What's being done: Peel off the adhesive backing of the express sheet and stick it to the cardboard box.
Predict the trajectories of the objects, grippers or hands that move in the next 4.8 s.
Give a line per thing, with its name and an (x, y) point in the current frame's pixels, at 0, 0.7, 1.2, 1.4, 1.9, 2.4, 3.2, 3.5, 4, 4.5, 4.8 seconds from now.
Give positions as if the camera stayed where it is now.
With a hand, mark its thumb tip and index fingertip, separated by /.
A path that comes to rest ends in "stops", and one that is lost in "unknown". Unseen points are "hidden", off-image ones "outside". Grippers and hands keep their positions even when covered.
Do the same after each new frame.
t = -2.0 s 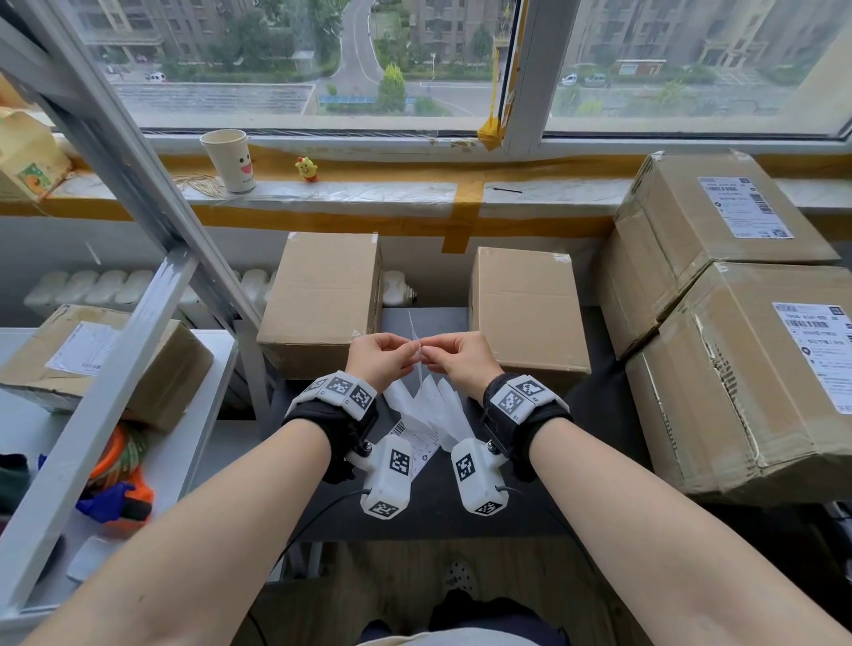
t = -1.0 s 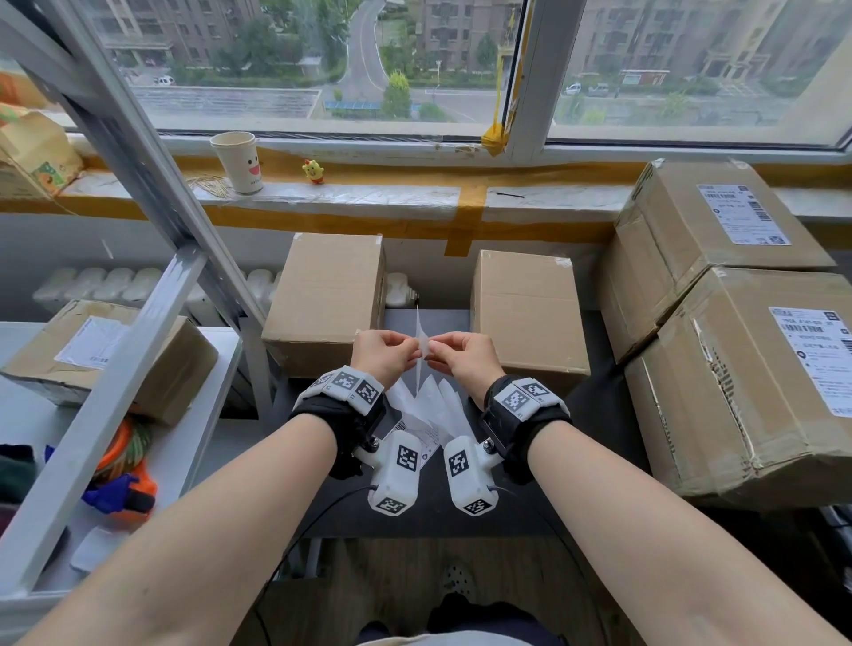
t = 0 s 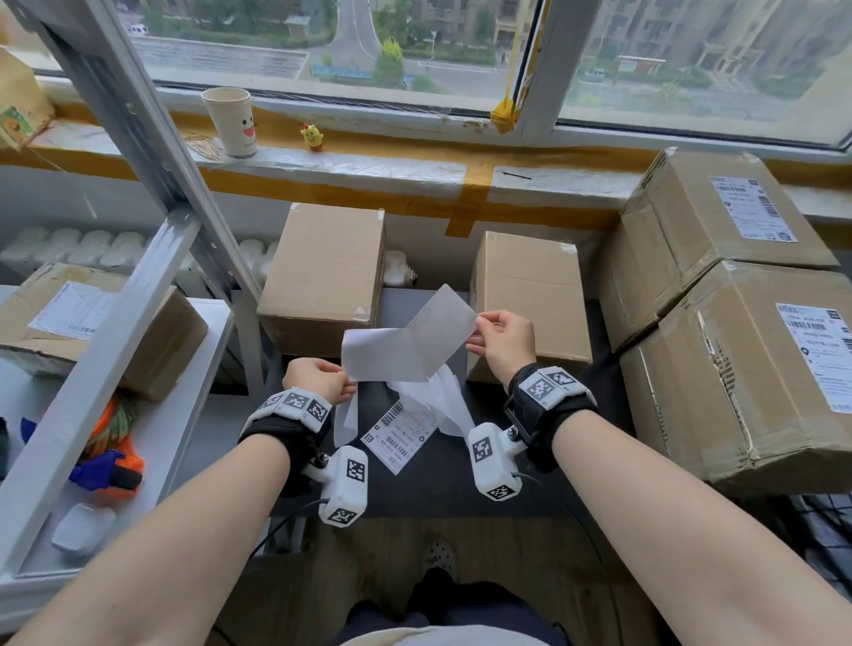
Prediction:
printed shipping label: (442, 328) (463, 317) (453, 319) (449, 312) (488, 293) (538, 285) (534, 292) (533, 298) (530, 307) stops
white backing paper: (378, 354) (372, 385) (371, 407) (381, 414) stops
left hand: (340, 378)/(345, 378) (337, 396)/(341, 393) (328, 389)/(329, 391) (354, 372)/(351, 372) (490, 320)/(465, 312) (530, 265)/(531, 268) (524, 291)/(514, 270) (518, 298)/(513, 281) (518, 305)/(515, 298) (517, 310)/(520, 295) (523, 318)/(515, 294)
right hand: (481, 317)/(474, 318) (491, 311)/(485, 312) (476, 315)/(470, 318) (473, 309)/(466, 315) (515, 299)/(506, 306) (577, 257)/(572, 271) (556, 289)/(567, 288) (552, 294)/(568, 291) (554, 298)/(565, 294) (554, 299)/(567, 295) (548, 313)/(550, 289)

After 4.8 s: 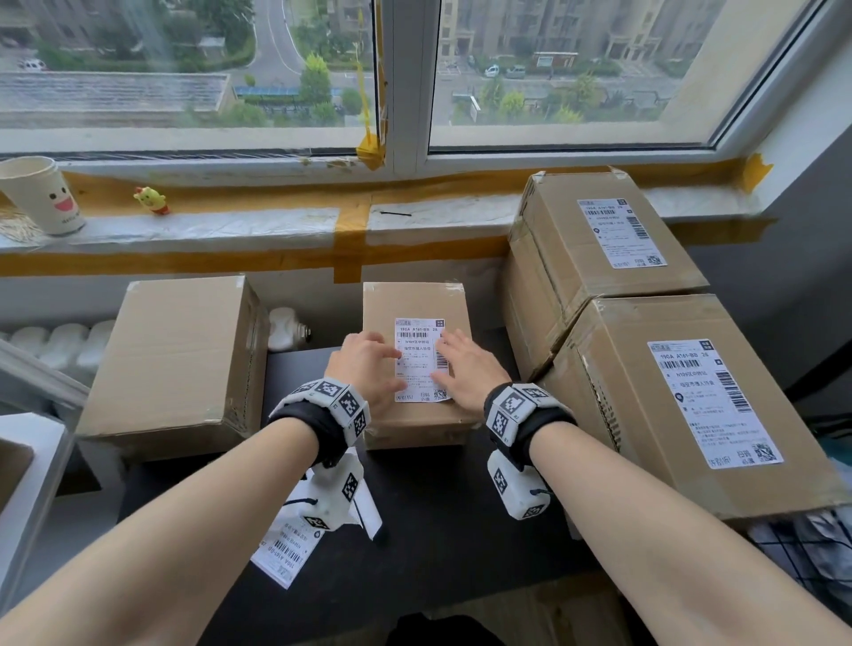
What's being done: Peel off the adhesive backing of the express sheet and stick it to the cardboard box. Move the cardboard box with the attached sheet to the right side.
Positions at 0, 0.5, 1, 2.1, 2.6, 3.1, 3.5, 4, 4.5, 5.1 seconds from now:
small cardboard box: (418, 362) (418, 362) (418, 362) (418, 362) (418, 362) (418, 362) (413, 355) (442, 358) (468, 326) (474, 323)
printed shipping label: (421, 360) (419, 359) (421, 357) (420, 356) (420, 356) (420, 356) (419, 353) (449, 353) (475, 321) (480, 317)
left hand: (407, 381)/(399, 352) (404, 414)/(394, 343) (398, 430)/(379, 338) (398, 419)/(404, 375) (386, 421)/(407, 378) (398, 417)/(397, 319) (399, 418)/(362, 321) (419, 416)/(402, 365) (452, 372)/(436, 332) (353, 360)/(345, 352)
right hand: (435, 370)/(438, 339) (404, 352)/(410, 320) (403, 393)/(399, 356) (438, 428)/(440, 388) (448, 420)/(448, 383) (422, 385)/(430, 347) (439, 375)/(459, 337) (458, 398)/(488, 357) (485, 356)/(502, 323) (433, 351)/(442, 344)

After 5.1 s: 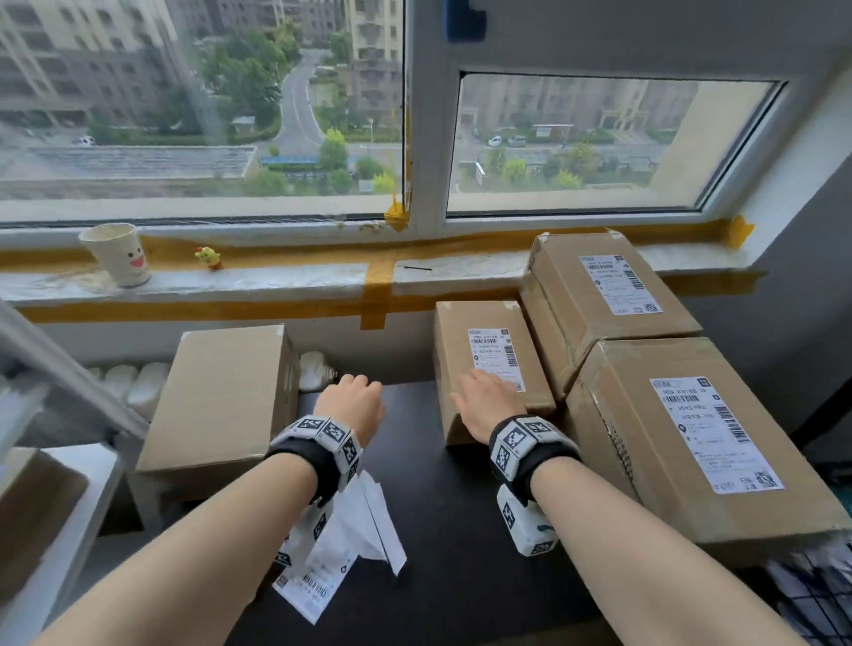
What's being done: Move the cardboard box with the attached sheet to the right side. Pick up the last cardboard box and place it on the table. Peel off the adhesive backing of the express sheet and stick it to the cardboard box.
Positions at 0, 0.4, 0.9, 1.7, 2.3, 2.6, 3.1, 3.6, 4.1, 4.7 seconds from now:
taller small cardboard box: (224, 406) (224, 406) (216, 406) (351, 379) (358, 379) stops
printed shipping label: (314, 583) (314, 583) (314, 583) (314, 583) (314, 583) (314, 583) (314, 583) (302, 590) (302, 582) (310, 516)
left hand: (380, 397)/(372, 390) (227, 417)/(223, 412) (160, 446)/(155, 439) (310, 431)/(296, 401) (290, 504)/(301, 477) (266, 624)/(282, 598) outside/(283, 619) outside/(280, 603) (274, 593)/(277, 592) (276, 487)/(288, 483)
right hand: (453, 389)/(460, 383) (312, 406)/(325, 394) (241, 447)/(263, 400) (387, 419)/(401, 380) (358, 482)/(357, 447) (332, 571)/(329, 533) (302, 620)/(320, 559) (300, 619)/(318, 563) (304, 609)/(313, 583) (323, 491)/(326, 488)

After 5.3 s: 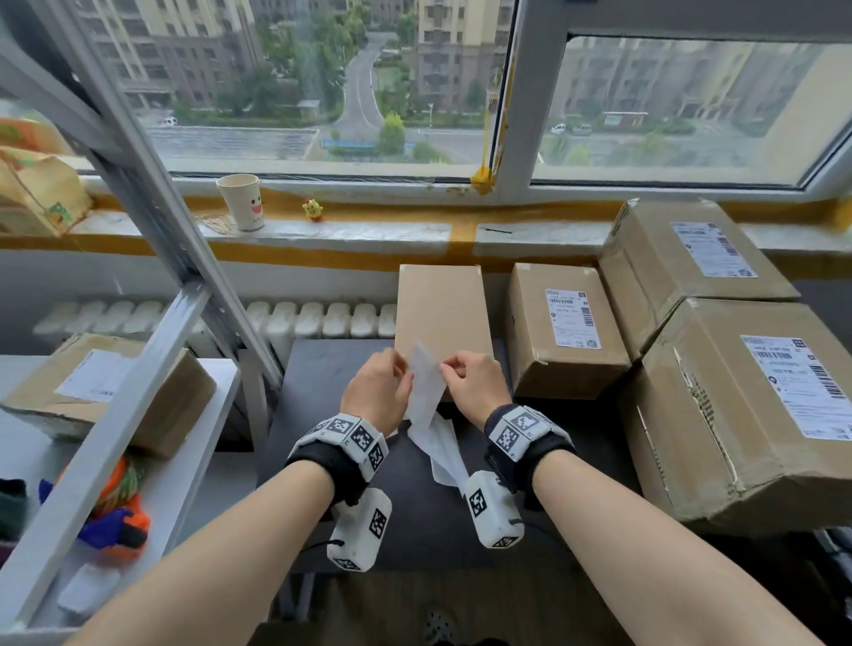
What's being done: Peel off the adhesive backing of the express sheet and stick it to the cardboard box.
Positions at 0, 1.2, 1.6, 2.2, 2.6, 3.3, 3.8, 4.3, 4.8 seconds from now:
printed shipping label: (423, 385) (414, 369) (428, 381) (463, 406) (490, 413) (440, 383) (427, 362) (420, 392) (432, 332)
white backing paper: hidden hidden (395, 379) (387, 433) (390, 455) (411, 490) stops
left hand: (410, 369)/(403, 364) (411, 368)/(412, 372) (370, 393)/(377, 396) (343, 450)/(352, 449) (342, 464)/(349, 462) (424, 417)/(417, 407) (421, 402)/(419, 397) (395, 379)/(400, 379) (411, 324)/(406, 310)
right hand: (441, 365)/(439, 371) (413, 368)/(410, 371) (452, 374)/(448, 380) (508, 394)/(499, 398) (522, 405)/(511, 407) (463, 384)/(454, 392) (437, 374)/(427, 384) (429, 373)/(423, 380) (449, 333)/(454, 333)

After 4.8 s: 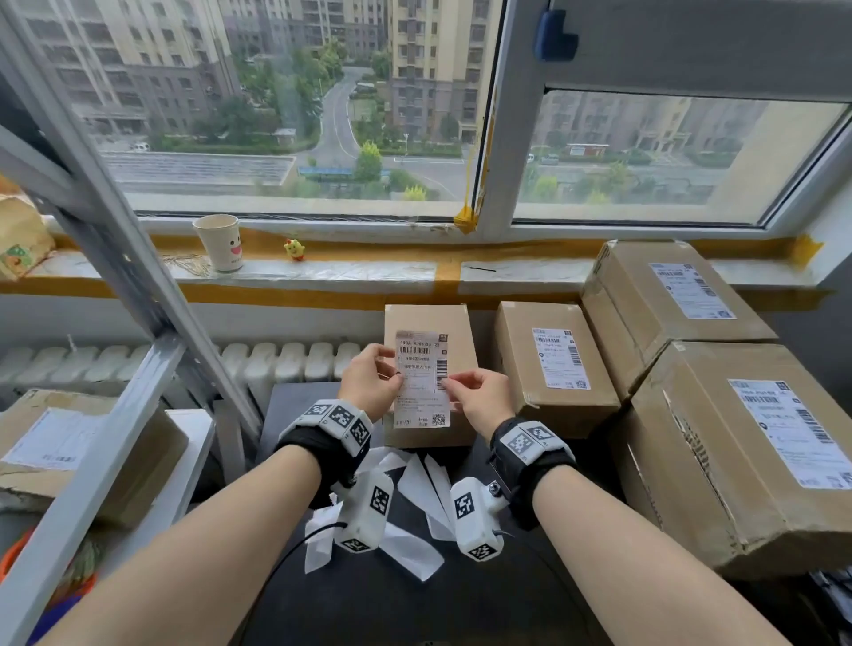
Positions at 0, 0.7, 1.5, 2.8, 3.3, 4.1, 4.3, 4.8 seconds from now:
printed shipping label: (422, 380) (434, 356) stops
left hand: (401, 372)/(395, 357) (413, 366)/(415, 352) (410, 368)/(415, 355) (421, 403)/(403, 339) (419, 413)/(400, 346) (417, 413)/(406, 357) (419, 412)/(416, 359) (417, 413)/(401, 364)
right hand: (440, 381)/(446, 381) (449, 354)/(458, 352) (448, 355)/(459, 350) (435, 358)/(436, 332) (442, 402)/(443, 373) (461, 407)/(461, 380) (453, 412)/(450, 382) (426, 414)/(415, 385)

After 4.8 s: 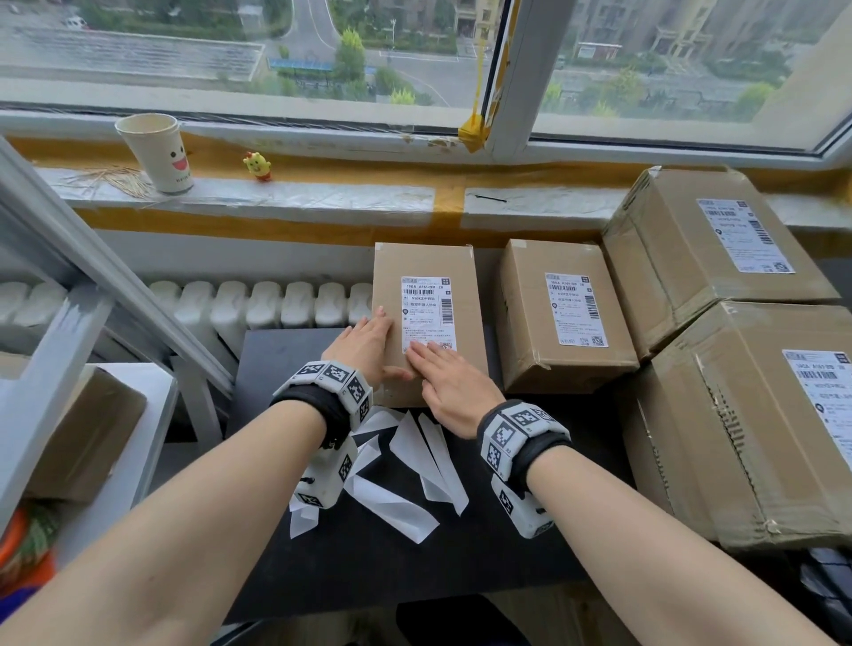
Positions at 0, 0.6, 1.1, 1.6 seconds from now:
left hand: (411, 375)/(392, 317) (412, 376)/(392, 307) (414, 374)/(404, 315) (404, 368)/(400, 351)
right hand: (422, 378)/(409, 343) (406, 318)/(401, 292) (442, 317)/(440, 288) (453, 380)/(451, 343)

